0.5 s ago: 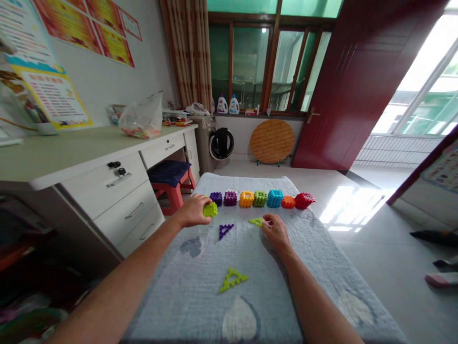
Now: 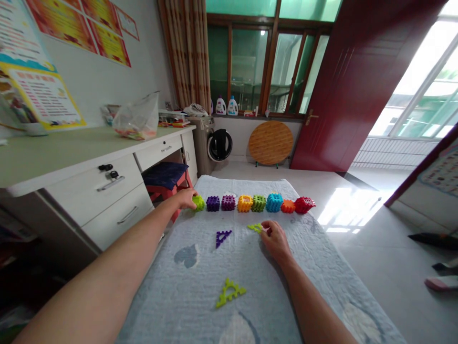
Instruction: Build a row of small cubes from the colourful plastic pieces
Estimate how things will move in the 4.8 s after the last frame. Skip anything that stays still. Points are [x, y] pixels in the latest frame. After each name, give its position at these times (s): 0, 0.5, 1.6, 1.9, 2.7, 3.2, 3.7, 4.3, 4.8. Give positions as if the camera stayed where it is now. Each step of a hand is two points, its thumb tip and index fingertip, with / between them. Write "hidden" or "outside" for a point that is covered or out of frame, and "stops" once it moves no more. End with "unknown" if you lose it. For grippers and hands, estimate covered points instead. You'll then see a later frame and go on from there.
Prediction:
lime green triangle piece: [230, 292] [230, 292] [230, 292] [230, 292] [230, 292] [234, 294] [243, 256] [241, 255] [239, 256]
lime green triangle piece: [255, 227] [255, 227] [255, 227] [255, 227] [255, 228] [255, 229] [254, 229] [244, 249] [243, 252]
left hand: [193, 207]/[198, 199] [194, 206]/[200, 200] [193, 210]/[200, 202] [194, 211]/[200, 204] [199, 210]/[206, 197] [227, 308]/[239, 293] [239, 261]/[246, 239] [239, 263]/[239, 248] [240, 262]/[236, 257]
right hand: [264, 231]/[261, 227] [264, 231]/[261, 228] [263, 231]/[261, 228] [264, 231]/[261, 228] [262, 234]/[257, 222] [260, 237]/[254, 226] [259, 236]/[254, 225] [250, 263]/[239, 241] [248, 264]/[237, 244]

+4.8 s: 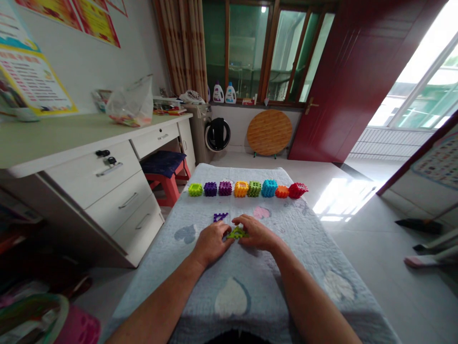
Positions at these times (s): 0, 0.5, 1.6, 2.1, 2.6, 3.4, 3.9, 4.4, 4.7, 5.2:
purple triangle piece: [220, 217] [220, 217] [220, 217] [220, 217] [220, 217] [219, 217] [216, 217] [215, 215] [211, 183] [212, 182]
left hand: [235, 239]/[231, 235] [232, 238]/[229, 238] [192, 189]/[190, 190] [193, 187]/[190, 189] [195, 187]/[191, 190] [219, 226]/[219, 216] [214, 218]/[214, 213] [208, 220]/[209, 222] [208, 190]/[207, 190] [209, 187]/[207, 188]
right hand: [243, 240]/[232, 224] [244, 236]/[237, 222] [250, 221]/[247, 212] stops

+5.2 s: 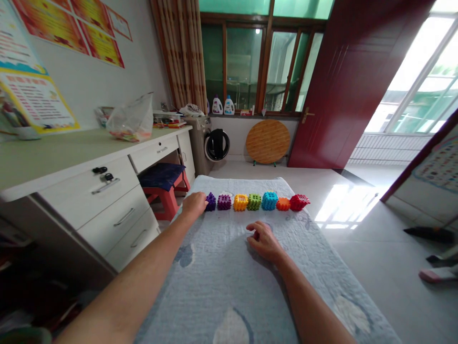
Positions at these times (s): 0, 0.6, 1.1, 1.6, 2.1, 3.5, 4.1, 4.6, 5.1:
stack of lime green plastic pieces: [194, 204] [194, 204] [194, 204] [194, 204] [194, 202] [215, 239] [219, 236] stops
stack of red plastic pieces: [299, 202] [299, 202] [299, 202] [299, 202] [299, 202] [299, 202] [296, 202] [291, 210] [284, 214]
left hand: [207, 202]/[205, 203] [209, 238]/[210, 239] [208, 233]/[208, 234] [191, 202]/[190, 198] [199, 205]/[197, 201] [224, 234]/[218, 216] [224, 260]/[225, 225] [224, 259]/[225, 225] [225, 256]/[227, 225]
right hand: [252, 239]/[247, 232] [251, 238]/[247, 233] [252, 239]/[247, 233] [252, 237]/[248, 234] [253, 237]/[248, 234] [257, 225]/[254, 218] [296, 195]/[296, 200] [287, 203]/[291, 202] unknown

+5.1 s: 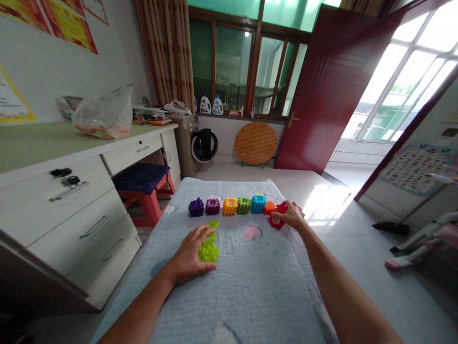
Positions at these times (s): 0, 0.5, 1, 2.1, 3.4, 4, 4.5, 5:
stack of lime green plastic pieces: [209, 247] [217, 241] [216, 243] [221, 244] [210, 244] [210, 244] hidden hidden
stack of red plastic pieces: [274, 217] [265, 222] [235, 247] [242, 270] stops
stack of orange plastic pieces: [269, 207] [269, 207] [269, 207] [269, 207] [231, 233] [236, 237] stops
stack of dark purple plastic pieces: [196, 207] [196, 207] [196, 207] [196, 207] [198, 206] [192, 211] [215, 241] [218, 247]
left hand: [214, 266]/[216, 231] [222, 253]/[219, 228] [222, 263]/[215, 225] [231, 259]/[229, 225] [201, 213]/[197, 193] [199, 217]/[192, 201] [214, 265]/[213, 225] [212, 268]/[215, 239]

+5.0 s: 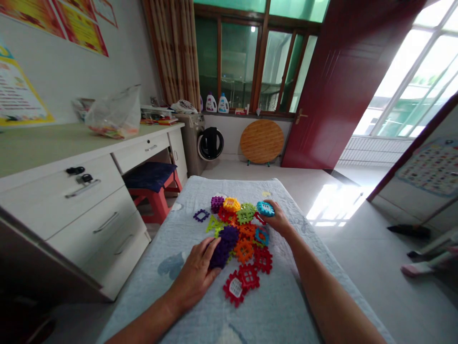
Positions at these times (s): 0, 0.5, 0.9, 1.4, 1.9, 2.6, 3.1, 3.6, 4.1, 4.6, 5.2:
stack of dark purple plastic pieces: [224, 247] [227, 230] [224, 237] [224, 237] hidden hidden hidden hidden hidden hidden hidden
stack of turquoise plastic pieces: [266, 209] [245, 220] [241, 220] [244, 223] [243, 222] [246, 222] [240, 230] [231, 239] [231, 239] hidden hidden
stack of yellow plastic pieces: [231, 204] [231, 204] [231, 204] [231, 204] [235, 204] [230, 202] [211, 218] [209, 221] [208, 225] [209, 225] [197, 228]
stack of magenta plastic pieces: [217, 204] [217, 204] [217, 204] [217, 204] [217, 204] [217, 204] [217, 204] [217, 204] [214, 208] [209, 207] [205, 222]
left hand: [217, 267]/[221, 239] [236, 242]/[225, 210] [223, 223]/[220, 209] [213, 210]/[217, 198] [232, 219]/[235, 198] [230, 215]/[229, 198] [215, 225]/[212, 214] [202, 212]/[204, 210] [211, 230]/[201, 213] [212, 233]/[204, 212] [206, 228]/[204, 211]
right hand: [260, 215]/[262, 203] [244, 225]/[242, 208] [238, 219]/[241, 208] [256, 212]/[256, 214] [249, 216]/[254, 202] [251, 217]/[251, 213] [246, 221]/[247, 219] [245, 216]/[249, 214] [213, 210]/[219, 200] [211, 211]/[214, 205] [220, 226]/[204, 222]

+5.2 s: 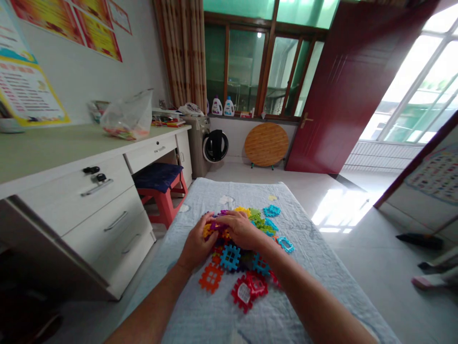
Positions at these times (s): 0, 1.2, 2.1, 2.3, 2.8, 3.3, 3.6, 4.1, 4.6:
stack of yellow plastic pieces: [209, 230] [211, 229] [211, 229] [211, 229] [211, 229] [226, 223] hidden hidden hidden
stack of olive green plastic pieces: [259, 221] [259, 221] [257, 238] [260, 237] [260, 231] [259, 233] [259, 229] [255, 234] [257, 216]
left hand: [215, 231]/[213, 214] [228, 242]/[226, 220] [253, 297]/[255, 248] [262, 330]/[273, 273] [247, 266]/[260, 257] [235, 249]/[225, 212] [242, 257]/[241, 218] [250, 259]/[250, 218] [246, 224]/[244, 211]
right hand: [229, 229]/[214, 225] [244, 210]/[242, 205] [262, 220]/[260, 217] [267, 229]/[268, 216] [258, 237]/[258, 219] [266, 275]/[262, 224] [257, 260]/[257, 218] [254, 251]/[254, 214] [262, 233]/[266, 211]

